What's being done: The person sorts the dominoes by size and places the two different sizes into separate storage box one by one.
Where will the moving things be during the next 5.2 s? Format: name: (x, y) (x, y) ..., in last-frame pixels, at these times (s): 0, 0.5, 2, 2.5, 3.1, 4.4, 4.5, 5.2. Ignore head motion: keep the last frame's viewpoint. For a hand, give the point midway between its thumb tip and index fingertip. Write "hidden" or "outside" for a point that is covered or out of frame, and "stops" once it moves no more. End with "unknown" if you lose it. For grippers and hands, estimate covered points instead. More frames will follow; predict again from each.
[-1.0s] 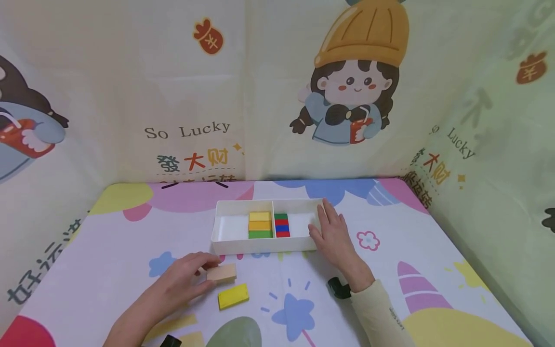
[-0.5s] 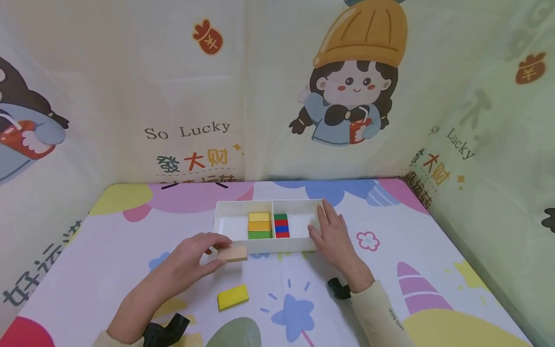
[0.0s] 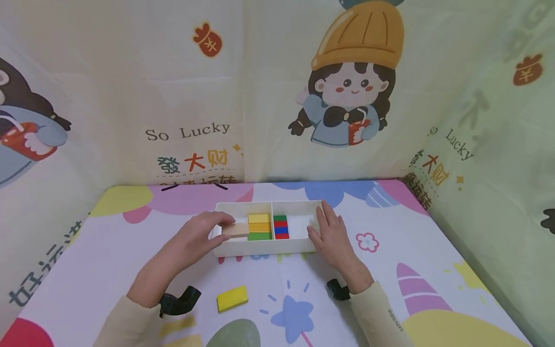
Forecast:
left hand: (229, 234) (232, 225) (236, 224) (237, 224) (225, 230) (221, 268) (222, 272) (233, 295)

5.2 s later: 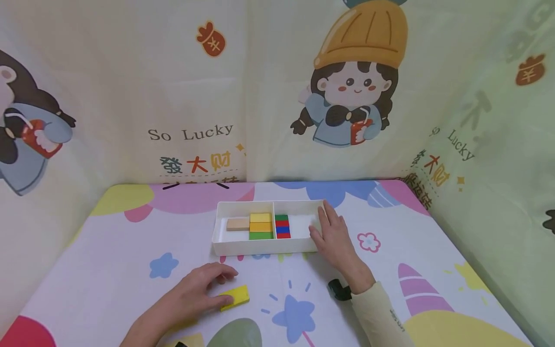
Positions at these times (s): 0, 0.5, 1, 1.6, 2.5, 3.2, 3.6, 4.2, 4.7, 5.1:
bright yellow domino: (234, 297) (235, 298) (234, 297) (235, 292) (233, 286) (232, 261) (232, 246) (234, 230) stops
left hand: (234, 291) (235, 302) (235, 302) (233, 295) (231, 288) (228, 264) (228, 251) (229, 232) (232, 229) (234, 230)

